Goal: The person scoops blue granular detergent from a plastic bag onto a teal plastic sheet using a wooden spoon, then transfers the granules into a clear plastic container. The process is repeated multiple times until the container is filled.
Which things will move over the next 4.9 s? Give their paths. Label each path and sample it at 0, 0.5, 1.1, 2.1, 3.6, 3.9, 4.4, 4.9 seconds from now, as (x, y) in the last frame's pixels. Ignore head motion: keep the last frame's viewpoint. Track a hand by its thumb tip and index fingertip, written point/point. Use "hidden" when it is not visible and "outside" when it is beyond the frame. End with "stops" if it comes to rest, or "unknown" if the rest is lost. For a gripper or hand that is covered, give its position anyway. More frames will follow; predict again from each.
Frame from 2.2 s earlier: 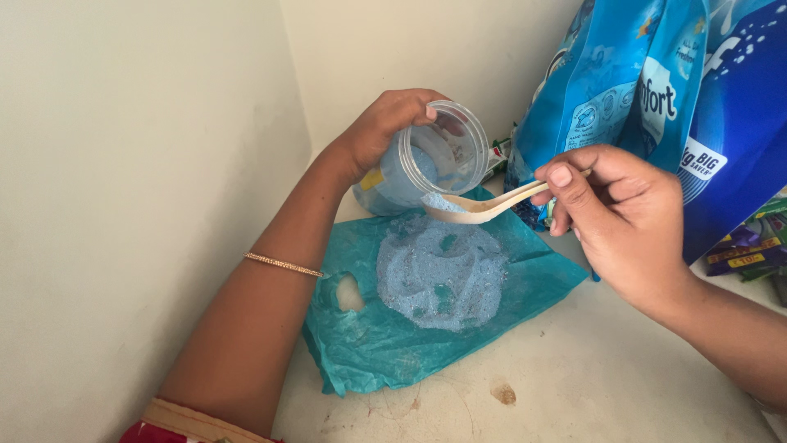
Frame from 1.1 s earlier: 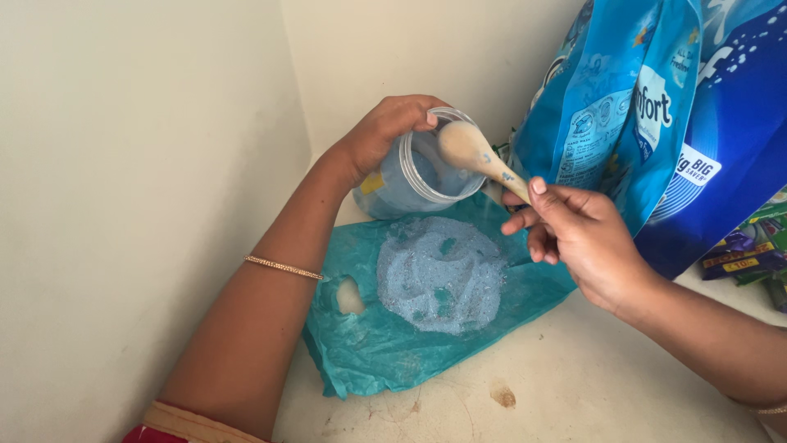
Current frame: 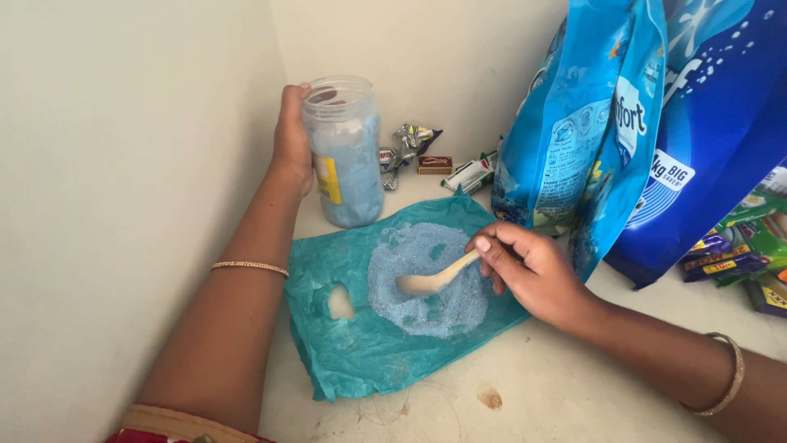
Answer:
clear plastic jar of blue detergent: (344, 153) (352, 153) (390, 159) (407, 169) (372, 156) (413, 169) (426, 189) (422, 185)
cream-colored spoon: (445, 274) (444, 267) (465, 219) (483, 193) (464, 243) (468, 252) (481, 215) (471, 201)
left hand: (303, 84)/(340, 91) (312, 86)/(351, 92) (374, 96)/(405, 102) (408, 118)/(435, 122) (344, 90)/(378, 95) (419, 124)/(442, 129) (440, 154)/(465, 155) (440, 148)/(465, 151)
right hand: (479, 246)/(469, 254) (478, 252)/(470, 252) (533, 194)/(508, 198) (561, 176)/(532, 186) (507, 215)/(490, 215) (527, 210)/(503, 213) (550, 181)/(520, 186) (527, 197)/(507, 223)

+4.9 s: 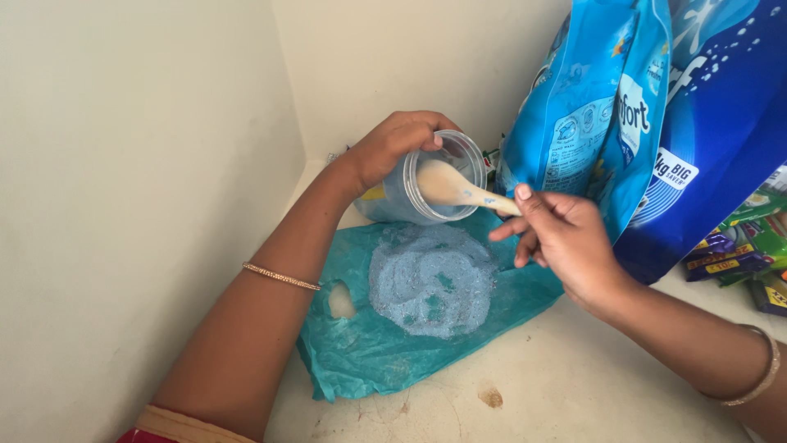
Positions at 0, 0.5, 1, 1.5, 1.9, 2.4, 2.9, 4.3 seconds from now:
clear plastic jar of blue detergent: (419, 180) (409, 169) (356, 149) (345, 151) (343, 149) (344, 150) (350, 149) (412, 166)
cream-colored spoon: (469, 194) (479, 207) (437, 271) (436, 266) (443, 226) (456, 222) (460, 238) (448, 112)
left hand: (435, 143)/(461, 145) (414, 123)/(441, 126) (318, 82)/(354, 88) (305, 86)/(340, 93) (298, 84)/(336, 90) (303, 83)/(340, 91) (310, 85)/(351, 89) (416, 117)/(436, 124)
right hand: (523, 189)/(504, 216) (521, 196)/(498, 220) (470, 254)/(469, 247) (468, 258)/(466, 246) (484, 232)/(476, 227) (481, 238)/(468, 219) (495, 225)/(476, 228) (495, 122)/(472, 116)

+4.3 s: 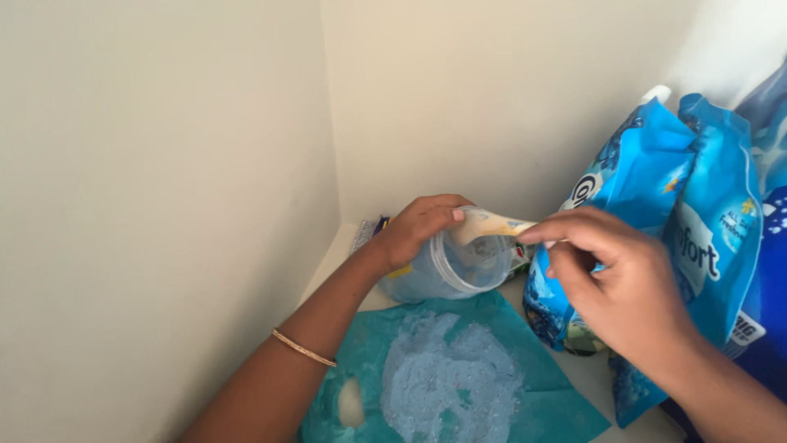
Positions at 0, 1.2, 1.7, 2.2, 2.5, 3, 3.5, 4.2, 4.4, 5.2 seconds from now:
clear plastic jar of blue detergent: (448, 261) (434, 240) (426, 234) (423, 232) (423, 232) (428, 233) (436, 240) (425, 231) stops
cream-colored spoon: (498, 225) (479, 349) (486, 317) (462, 343) (482, 329) (522, 279) (493, 254) (502, 287) (434, 364) (453, 349)
left hand: (460, 214)/(479, 218) (435, 195)/(460, 205) (418, 182)/(448, 192) (412, 178)/(442, 188) (413, 176)/(442, 189) (420, 181)/(448, 192) (438, 193)/(463, 204) (415, 176)/(444, 187) (407, 171)/(439, 184) (416, 178)/(444, 193)
right hand: (550, 247)/(525, 236) (516, 342)/(502, 342) (511, 332)/(493, 315) (492, 358)/(475, 344) (512, 340)/(499, 323) (589, 288)/(565, 268) (536, 268)/(527, 235) (572, 255)/(542, 246) (476, 332)/(453, 330) (479, 340)/(463, 331)

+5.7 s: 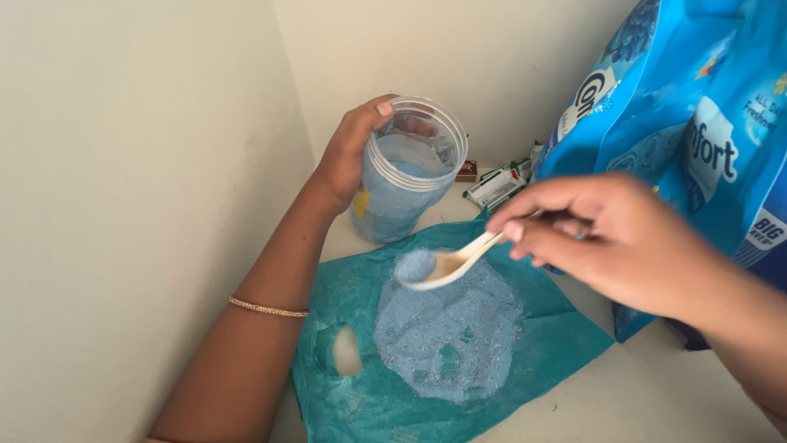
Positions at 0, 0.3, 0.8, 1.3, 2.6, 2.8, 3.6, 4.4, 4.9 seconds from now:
clear plastic jar of blue detergent: (407, 170) (410, 172) (411, 173) (409, 172) (375, 162) (375, 159) (477, 161) (477, 173) (478, 176)
cream-colored spoon: (459, 260) (484, 183) (484, 166) (497, 153) (445, 314) (446, 340) (446, 340) (446, 340) (482, 347)
left hand: (388, 102)/(426, 119) (391, 107)/(428, 122) (399, 112)/(435, 124) (394, 107)/(431, 122) (321, 82)/(378, 95) (316, 83)/(377, 104) (426, 113)/(430, 131) (442, 308)/(416, 296) (479, 362)/(491, 334)
right hand: (524, 236)/(501, 232) (567, 172)/(542, 162) (546, 157)/(516, 156) (555, 164)/(532, 135) (506, 361)/(467, 342) (519, 350)/(472, 323) (454, 212)/(520, 112) (459, 225)/(512, 125) (461, 227)/(511, 127)

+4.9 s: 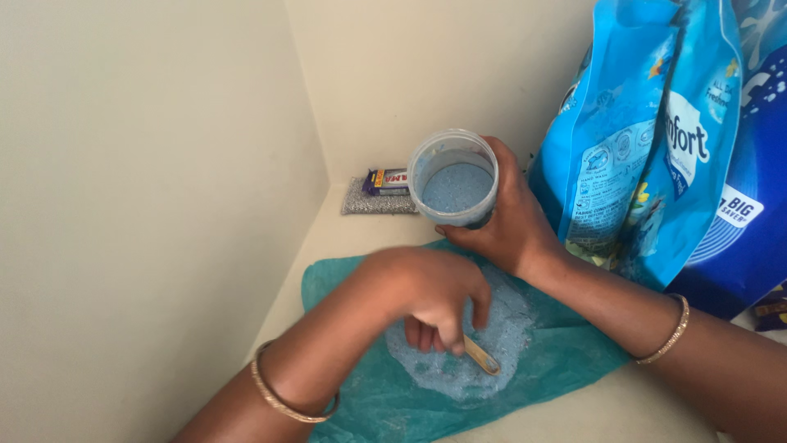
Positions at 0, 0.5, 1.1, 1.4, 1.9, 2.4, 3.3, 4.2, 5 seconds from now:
clear plastic jar of blue detergent: (454, 182) (449, 184) (460, 178) (466, 193) (489, 204) (485, 213) (487, 213) (506, 204) (504, 201)
cream-colored spoon: (469, 346) (462, 330) (423, 264) (411, 259) (391, 266) (380, 293) (427, 279) (426, 155) (469, 161)
left hand: (457, 353)/(472, 329) (445, 336)/(465, 330) (417, 278)/(394, 285) (389, 259)/(388, 259) (378, 267)/(375, 259) (385, 278)/(371, 268) (411, 257)/(418, 270) (384, 98)/(396, 110) (453, 138)/(450, 120)
right hand: (441, 229)/(479, 138) (441, 231)/(479, 137) (448, 226)/(492, 137) (456, 241)/(499, 151) (476, 254)/(530, 162) (471, 262)/(520, 174) (473, 260)/(525, 170) (487, 250)/(542, 155) (486, 244)/(544, 152)

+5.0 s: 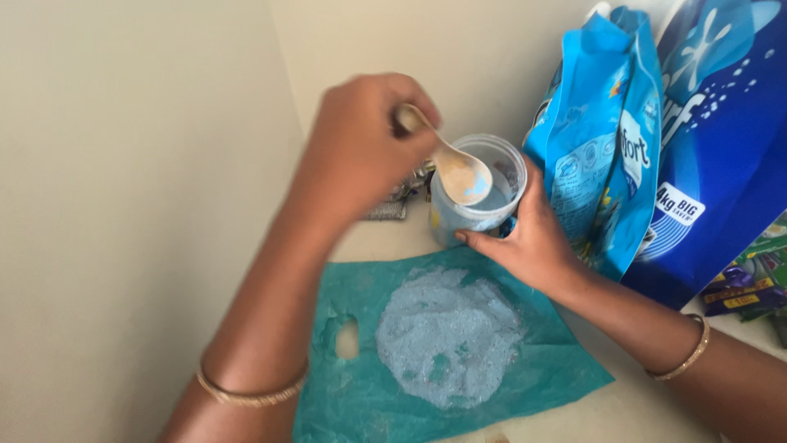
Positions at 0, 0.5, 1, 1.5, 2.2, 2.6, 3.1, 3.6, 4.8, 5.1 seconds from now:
cream-colored spoon: (444, 155) (383, 245) (385, 254) (429, 270) (429, 271) (413, 245) (420, 167) (476, 156) (378, 291) (389, 293)
left hand: (430, 133)/(428, 118) (391, 214)/(380, 218) (393, 223)/(384, 226) (433, 240)/(424, 238) (406, 245)/(408, 250) (387, 211)/(386, 217) (376, 135)/(378, 148) (461, 157)/(452, 139) (397, 273)/(385, 278) (414, 279)/(401, 285)

